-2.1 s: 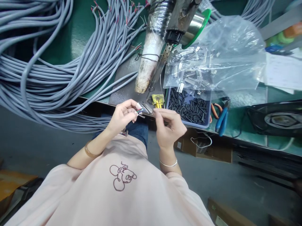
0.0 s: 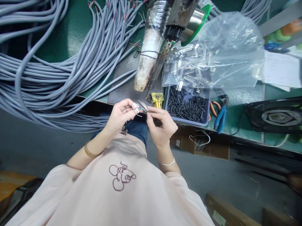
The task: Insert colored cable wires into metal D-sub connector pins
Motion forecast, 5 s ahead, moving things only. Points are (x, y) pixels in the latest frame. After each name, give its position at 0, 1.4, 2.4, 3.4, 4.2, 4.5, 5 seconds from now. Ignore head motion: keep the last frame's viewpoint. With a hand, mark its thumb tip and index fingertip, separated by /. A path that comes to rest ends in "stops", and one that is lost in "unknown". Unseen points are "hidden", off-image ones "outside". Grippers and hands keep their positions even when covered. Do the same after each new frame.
gray cable with colored wires: (135, 110) (135, 102) (133, 104) (132, 112) stops
metal D-sub connector: (143, 107) (146, 98) (145, 99) (145, 105) (147, 108) (146, 110) (144, 107)
left hand: (142, 112)/(134, 111) (144, 103)/(138, 103) (142, 104)/(139, 105) (142, 114)/(141, 107) (147, 115)/(139, 109) (148, 115)/(141, 112) (144, 113)/(141, 112)
right hand: (148, 113)/(147, 117) (149, 106)/(148, 110) (149, 105)/(148, 109) (149, 109)/(148, 114) (151, 112)/(153, 117) (148, 116)/(150, 121) (151, 112)/(151, 116)

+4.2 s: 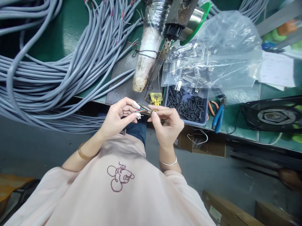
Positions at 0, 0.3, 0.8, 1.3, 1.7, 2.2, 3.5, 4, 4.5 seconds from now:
gray cable with colored wires: (134, 113) (133, 115) (132, 114) (131, 111) (131, 107) (131, 105) (132, 105) (132, 107) (137, 118)
metal D-sub connector: (145, 109) (144, 111) (142, 108) (141, 101) (143, 99) (143, 98) (144, 98) (143, 99) (148, 117)
left hand: (145, 117)/(138, 110) (146, 116)/(140, 113) (143, 114)/(140, 113) (142, 109)/(136, 109) (143, 104)/(135, 104) (144, 102)/(135, 103) (143, 103)/(137, 104) (143, 106)/(138, 105) (144, 112)/(138, 114)
right hand: (150, 113)/(152, 118) (147, 117)/(148, 123) (150, 113)/(150, 117) (146, 109)/(145, 113) (146, 106)/(146, 110) (146, 105)/(145, 108) (146, 106)/(146, 112) (146, 108)/(147, 113) (150, 115)/(151, 121)

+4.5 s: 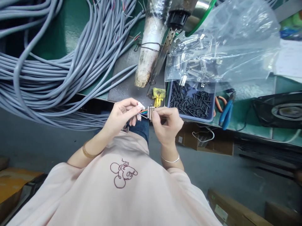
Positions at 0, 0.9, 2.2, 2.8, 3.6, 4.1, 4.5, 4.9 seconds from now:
gray cable with colored wires: (139, 114) (140, 115) (131, 123) (141, 120) (141, 101) (137, 99) (135, 100) (136, 103)
metal D-sub connector: (151, 113) (151, 114) (149, 120) (150, 116) (147, 98) (147, 95) (148, 94) (148, 97)
left hand: (146, 108)/(140, 110) (143, 116)/(137, 114) (140, 121)/(135, 116) (152, 122)/(143, 119) (146, 102)/(138, 101) (144, 100)/(139, 99) (144, 100)/(140, 99) (145, 104)/(140, 100)
right hand: (152, 111)/(154, 117) (153, 110)/(158, 117) (151, 118)/(153, 123) (193, 127)/(193, 122) (151, 108)/(151, 113) (152, 104)/(151, 108) (150, 103)/(150, 107) (150, 106)/(150, 108)

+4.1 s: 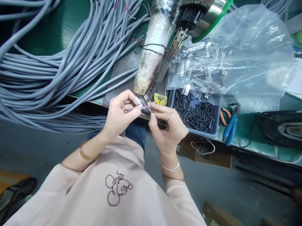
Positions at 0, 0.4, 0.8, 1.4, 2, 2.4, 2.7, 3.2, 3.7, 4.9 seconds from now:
gray cable with colored wires: (135, 107) (132, 109) (134, 111) (129, 111) (131, 111) (132, 128) (131, 139) (133, 122) (133, 126) (132, 128)
metal D-sub connector: (146, 104) (147, 103) (147, 106) (145, 103) (145, 104) (150, 124) (151, 132) (144, 118) stops
small black tubing sleeve: hidden hidden hidden hidden hidden hidden hidden (208, 109) (155, 121) (145, 127)
left hand: (142, 109)/(137, 107) (142, 109)/(138, 107) (143, 113)/(138, 109) (141, 110)/(139, 111) (141, 111)/(140, 112) (142, 130)/(145, 132) (140, 138)/(150, 142) (149, 126)/(142, 121) (148, 129)/(145, 125) (144, 131)/(145, 127)

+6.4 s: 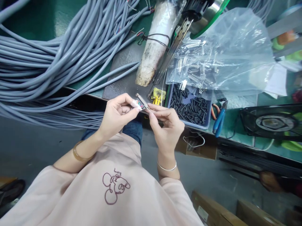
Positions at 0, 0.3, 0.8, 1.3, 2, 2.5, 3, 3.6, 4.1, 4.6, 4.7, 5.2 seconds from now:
gray cable with colored wires: (132, 109) (134, 99) (136, 98) (137, 95) (136, 101) (137, 96) (136, 102) (134, 115) (127, 125) hidden hidden hidden
metal D-sub connector: (143, 102) (146, 95) (149, 92) (150, 92) (148, 98) (149, 93) (148, 96) (148, 108) hidden hidden hidden hidden
gray cable with colored wires: (122, 68) (122, 68) (122, 68) (122, 68) (122, 68) (122, 68) (122, 68) (122, 68) (122, 68) (112, 63) (108, 55) (141, 132)
metal D-sub connector: hidden hidden hidden hidden hidden hidden hidden hidden hidden hidden (185, 85) (215, 102)
left hand: (143, 110)/(134, 109) (144, 101)/(136, 101) (144, 97)/(140, 98) (147, 97)/(138, 96) (144, 106)/(138, 102) (145, 99)/(138, 96) (145, 103)/(138, 101) (143, 117)/(140, 117) (134, 119)/(133, 124) (107, 70)/(102, 72) (106, 61)/(95, 64) (140, 145)/(145, 136)
right hand: (149, 114)/(151, 116) (152, 108)/(155, 113) (153, 104)/(153, 107) (153, 100)/(150, 103) (146, 113)/(151, 113) (151, 100)/(151, 103) (151, 105)/(151, 112) (157, 113)/(158, 114) (167, 128)/(163, 124) (183, 84)/(185, 88) (180, 85)/(183, 88) (218, 98)/(222, 108)

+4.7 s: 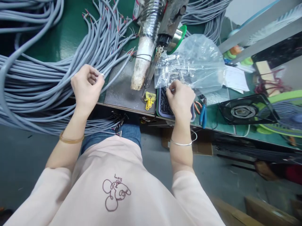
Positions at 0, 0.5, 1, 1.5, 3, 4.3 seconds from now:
gray cable with colored wires: (108, 70) (141, 125) (124, 112) (128, 111) (131, 113) (130, 109)
metal D-sub connector: (171, 89) (193, 98) (176, 107) (145, 108) (158, 106) (153, 106)
left hand: (107, 75)/(98, 77) (141, 134)/(145, 125) (133, 109)/(132, 106) (140, 114)/(137, 105) (139, 114)/(138, 114) (141, 109)/(135, 110)
right hand: (167, 88)/(169, 91) (194, 95)/(199, 102) (181, 104)/(186, 111) (146, 114)/(144, 116) (159, 111)/(159, 114) (154, 113)/(154, 114)

